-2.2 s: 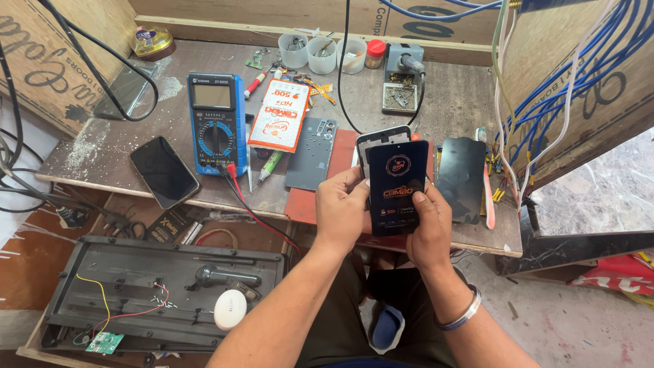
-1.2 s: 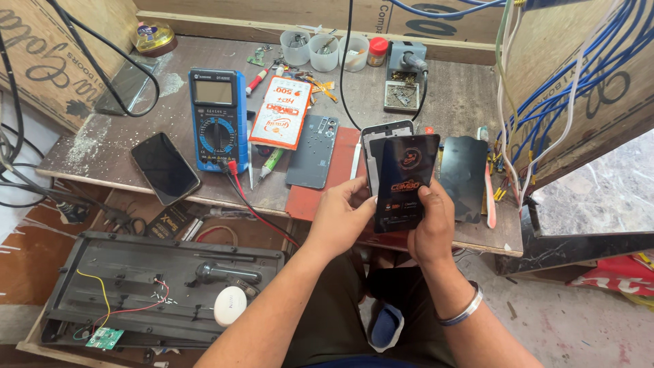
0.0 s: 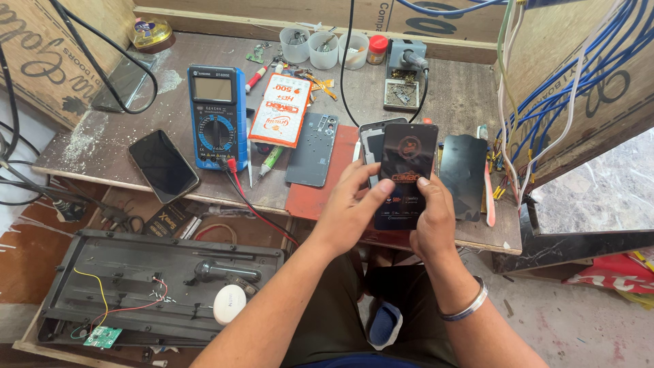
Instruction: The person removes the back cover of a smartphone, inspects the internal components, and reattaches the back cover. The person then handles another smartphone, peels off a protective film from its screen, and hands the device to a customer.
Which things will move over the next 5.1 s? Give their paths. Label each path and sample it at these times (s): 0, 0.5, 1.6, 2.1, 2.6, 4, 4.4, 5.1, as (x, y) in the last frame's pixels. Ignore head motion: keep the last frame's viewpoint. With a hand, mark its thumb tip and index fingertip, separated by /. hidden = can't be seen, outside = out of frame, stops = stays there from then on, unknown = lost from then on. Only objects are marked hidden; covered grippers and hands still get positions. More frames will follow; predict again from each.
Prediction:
smartphone with orange-printed screen film: (400, 175) (372, 170) (354, 162) (355, 163) (374, 181) (388, 199) (389, 204) (397, 203)
left hand: (386, 183)/(385, 164) (356, 158)/(370, 154) (336, 156)/(350, 147) (342, 160)/(352, 139) (368, 176)/(368, 137) (383, 200)/(374, 179) (388, 204)/(367, 164) (374, 210)/(380, 185)
right hand: (423, 181)/(405, 167) (418, 173)/(407, 164) (383, 212)/(387, 200) (381, 219)/(382, 200) (407, 188)/(406, 177) (414, 159)/(407, 146) (408, 174)/(405, 156) (420, 174)/(417, 157)

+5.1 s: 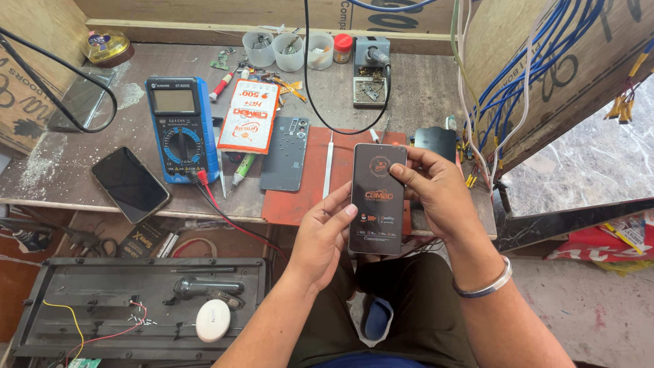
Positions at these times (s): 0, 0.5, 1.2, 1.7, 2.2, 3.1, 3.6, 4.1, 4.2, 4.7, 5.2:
smartphone with orange-printed screen film: (377, 199) (378, 192) (361, 178) (360, 179) (364, 178) (371, 178) (372, 177) (369, 177) stops
left hand: (354, 209)/(359, 183) (361, 210)/(358, 175) (343, 161)/(343, 140) (347, 164)/(351, 138) (348, 161)/(350, 137) (361, 182)/(349, 139) (344, 170)/(350, 138) (357, 179)/(352, 138) stops
right hand: (397, 168)/(393, 152) (406, 171)/(404, 155) (376, 204)/(387, 165) (374, 204)/(386, 166) (377, 200)/(389, 163) (383, 199)/(392, 161) (385, 198)/(393, 160) (383, 200)/(394, 161) stops

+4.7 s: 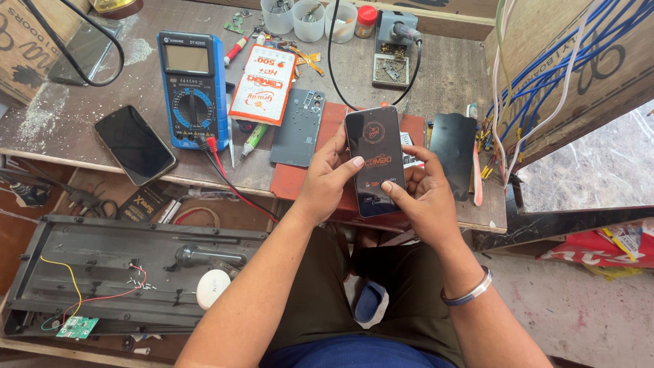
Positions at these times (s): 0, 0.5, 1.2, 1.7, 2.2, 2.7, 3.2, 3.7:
smartphone with orange-printed screen film: (376, 160) (376, 161) (354, 158) (354, 153) stops
left hand: (360, 161)/(358, 117) (362, 161)/(360, 118) (339, 149)/(336, 113) (343, 142)/(329, 106) (344, 140)/(328, 100) (313, 151)/(310, 138) (293, 142)/(291, 134) (301, 136)/(299, 127)
right hand: (385, 187)/(402, 148) (385, 186)/(403, 148) (432, 169)/(434, 156) (424, 177)/(425, 168) (423, 193)/(423, 184) (531, 201)/(510, 212) outside outside

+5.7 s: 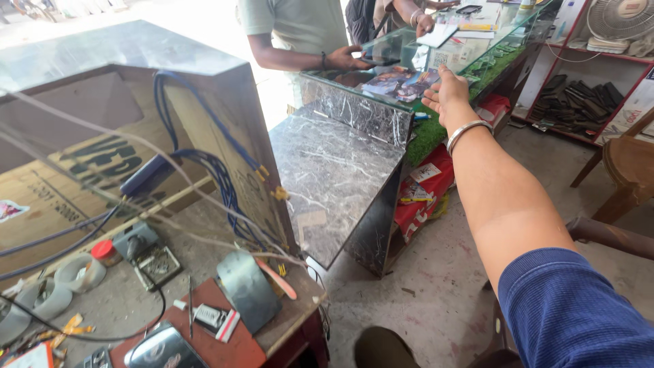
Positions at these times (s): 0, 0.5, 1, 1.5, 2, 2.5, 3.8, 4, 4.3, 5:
dark blue smartphone: (437, 35) (445, 66) (390, 211) (220, 366) outside outside outside outside outside outside
right hand: (441, 55)/(437, 68) (446, 56)/(460, 61) (398, 240)/(399, 215) outside/(260, 350) outside outside outside outside outside outside

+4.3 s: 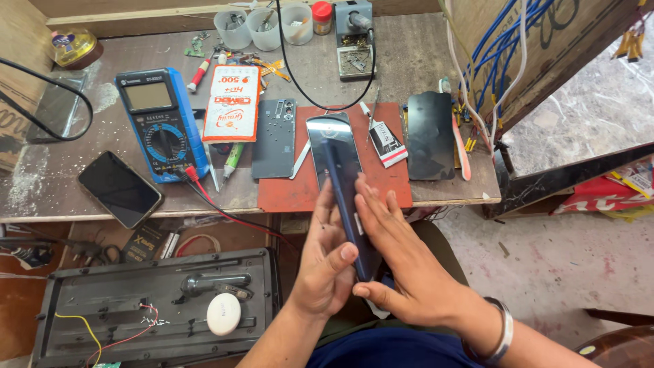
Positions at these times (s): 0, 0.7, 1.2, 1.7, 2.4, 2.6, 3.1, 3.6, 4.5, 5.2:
dark blue smartphone: (350, 212) (342, 200) (394, 198) (388, 196) (395, 202) (394, 204) (389, 205) (388, 203) (377, 177) (390, 158)
left hand: (350, 247)/(336, 174) (357, 236)/(322, 164) (406, 262)/(347, 173) (408, 279)/(353, 181) (407, 257)/(356, 177) (407, 250)/(347, 172) (396, 249)/(334, 165) (394, 246)/(327, 162) (382, 196)/(314, 124) (386, 222)/(345, 161)
right hand: (355, 291)/(360, 199) (364, 275)/(373, 240) (438, 187)/(387, 177) (429, 196)/(386, 174) (424, 217)/(401, 173) (419, 223)/(403, 174) (410, 228)/(401, 175) (408, 225)/(399, 174) (395, 176)/(377, 146) (420, 149)/(388, 145)

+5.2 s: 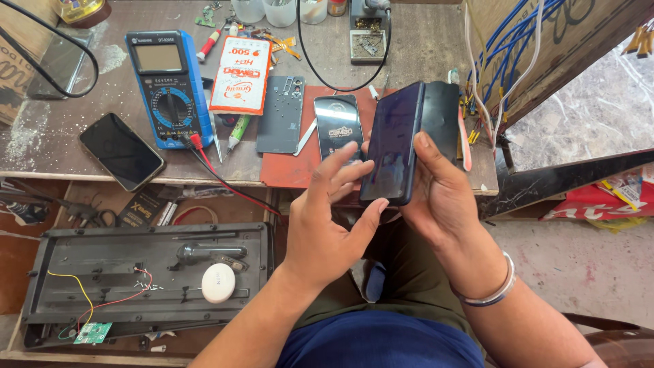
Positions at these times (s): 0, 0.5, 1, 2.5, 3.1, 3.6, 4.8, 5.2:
dark blue smartphone: (393, 145) (397, 147) (400, 149) (398, 160) (404, 170) (410, 170) (388, 188) (387, 186)
left hand: (385, 206)/(350, 142) (384, 205)/(352, 141) (390, 203)/(350, 142) (408, 242)/(369, 204) (415, 260)/(385, 235) (359, 211)/(344, 167) (368, 215)/(344, 118) (365, 211)/(344, 115)
right hand: (424, 138)/(392, 132) (433, 128)/(389, 128) (434, 134)/(391, 130) (425, 152)/(375, 143) (433, 158)/(384, 151) (451, 161)/(393, 154) (420, 172)/(371, 179) (423, 171)/(374, 173)

